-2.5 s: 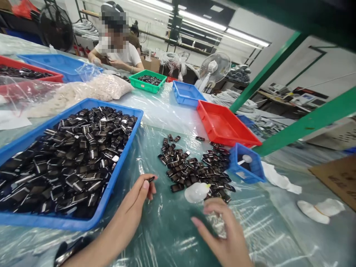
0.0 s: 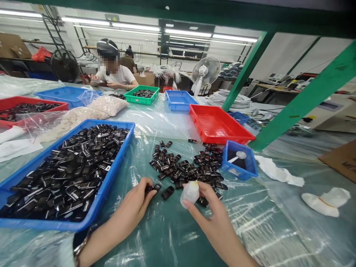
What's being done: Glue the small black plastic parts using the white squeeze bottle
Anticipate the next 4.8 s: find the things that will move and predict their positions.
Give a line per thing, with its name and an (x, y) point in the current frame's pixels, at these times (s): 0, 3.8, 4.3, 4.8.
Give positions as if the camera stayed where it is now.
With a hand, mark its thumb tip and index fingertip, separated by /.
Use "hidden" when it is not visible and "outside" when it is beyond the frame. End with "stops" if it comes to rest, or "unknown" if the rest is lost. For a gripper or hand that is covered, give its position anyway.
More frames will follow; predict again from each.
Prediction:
white squeeze bottle: (190, 194) (187, 219) hidden hidden
small black plastic part: (150, 189) (156, 218) (156, 217) (154, 209)
left hand: (153, 189)/(153, 190) (155, 221)/(164, 207) (154, 223)/(163, 206) (149, 212)/(160, 198)
right hand: (187, 198)/(188, 186) (186, 236)/(182, 210) unknown

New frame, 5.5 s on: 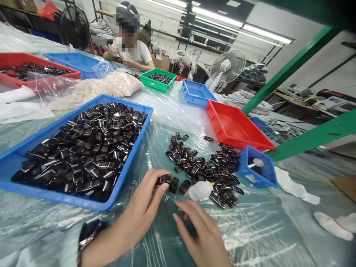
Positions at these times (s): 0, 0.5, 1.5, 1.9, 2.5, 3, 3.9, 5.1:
white squeeze bottle: (200, 191) (200, 191) (200, 191) (205, 191) (224, 205) (236, 221) (233, 219) (229, 218)
small black plastic part: (164, 179) (171, 193) (149, 165) hidden hidden hidden hidden hidden
small black plastic part: (174, 185) (174, 185) (174, 185) (177, 181) (165, 197) (174, 188) (181, 209) (179, 210)
left hand: (165, 182)/(172, 175) (169, 197)/(181, 188) (145, 174)/(153, 153) (167, 191)/(186, 191) (174, 194)/(169, 202) (175, 191)/(184, 187) (183, 213)/(192, 204) (183, 214)/(177, 214)
right hand: (181, 212)/(176, 205) (185, 198)/(181, 208) (220, 231)/(223, 216) (199, 194)/(201, 182) (213, 202)/(205, 185) (217, 221)/(217, 202) (221, 229)/(214, 206) (215, 235)/(212, 207)

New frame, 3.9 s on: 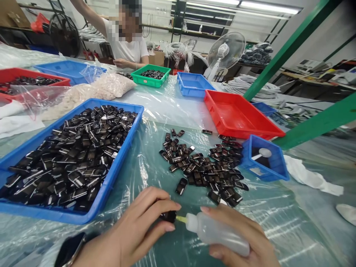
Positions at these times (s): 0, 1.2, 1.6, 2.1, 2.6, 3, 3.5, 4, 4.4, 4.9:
white squeeze bottle: (218, 233) (216, 230) (218, 227) (219, 225) (217, 203) (198, 192) stops
small black plastic part: (169, 216) (168, 217) (171, 215) (171, 215) (158, 186) (155, 184) (160, 190) (159, 193) (160, 202) (161, 213)
left hand: (169, 222)/(181, 210) (172, 221)/(168, 220) (170, 221)/(174, 208) (168, 221)/(175, 203) (157, 187)/(165, 191) (154, 180)/(155, 200) (155, 185)/(157, 205) (156, 188)/(152, 210) (159, 196)/(159, 221) (162, 202)/(161, 232)
right hand: (211, 240)/(204, 211) (208, 244)/(203, 213) (209, 240)/(203, 212) (211, 237)/(204, 211) (215, 211)/(210, 188) (209, 203)/(216, 195) (171, 194)/(165, 197) (169, 190)/(163, 197) (167, 194)/(169, 201) (167, 206)/(169, 207)

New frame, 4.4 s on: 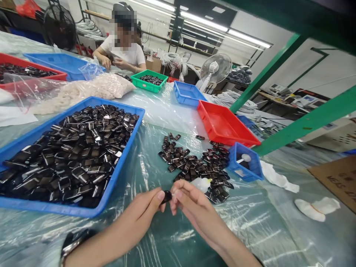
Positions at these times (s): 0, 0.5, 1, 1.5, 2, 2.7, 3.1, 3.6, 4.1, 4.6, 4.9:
white squeeze bottle: (201, 185) (201, 185) (201, 185) (195, 189) (199, 192) (212, 205) (214, 208) (215, 209) (215, 209) (214, 206) (213, 208)
small black plastic part: (166, 196) (168, 204) (136, 157) hidden hidden hidden hidden hidden hidden hidden hidden
small black plastic part: hidden hidden hidden hidden (167, 176) (168, 186) (170, 191) (173, 205) (174, 210) stops
left hand: (164, 191)/(163, 214) (168, 196)/(166, 222) (132, 168)/(140, 159) (178, 172)/(181, 166) (168, 177)/(171, 182) (171, 188)/(176, 190) (172, 197)/(183, 182) (174, 212)/(187, 193) (174, 218)/(186, 197) (176, 213)/(187, 202) (175, 217)/(180, 207)
right hand: (175, 188)/(174, 195) (175, 197)/(174, 200) (212, 197)/(210, 189) (194, 194)/(194, 183) (199, 197)/(198, 185) (204, 206)/(204, 191) (205, 212)/(204, 196) (211, 218)/(205, 199) (211, 219)/(202, 201) (211, 220)/(203, 202) (208, 225)/(200, 202)

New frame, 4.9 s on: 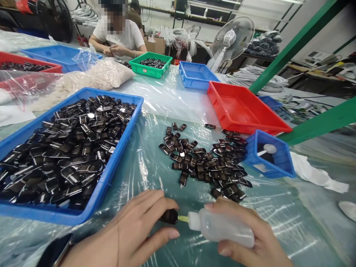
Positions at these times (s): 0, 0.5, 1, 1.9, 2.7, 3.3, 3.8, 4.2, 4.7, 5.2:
white squeeze bottle: (222, 227) (221, 226) (219, 225) (208, 190) (207, 184) (207, 184) (207, 184) (207, 184) (210, 192) (223, 206)
small black plastic part: (170, 217) (169, 218) (168, 217) (161, 190) (166, 208) (170, 227) (171, 241) hidden hidden hidden
left hand: (173, 226)/(181, 212) (172, 227)/(178, 214) (176, 227)/(178, 216) (159, 188)/(162, 206) (166, 207)/(165, 222) (167, 219)/(166, 247) (170, 229)/(167, 262) (105, 160)/(105, 135) (181, 171)/(182, 166) (170, 185)/(166, 194)
right hand: (215, 243)/(206, 208) (214, 242)/(206, 210) (214, 238)/(205, 208) (207, 191)/(205, 179) (184, 185)/(179, 183) (177, 223)/(176, 223) (171, 239)/(172, 227) (237, 208)/(273, 199) (208, 190)/(208, 179) (213, 206)/(207, 182)

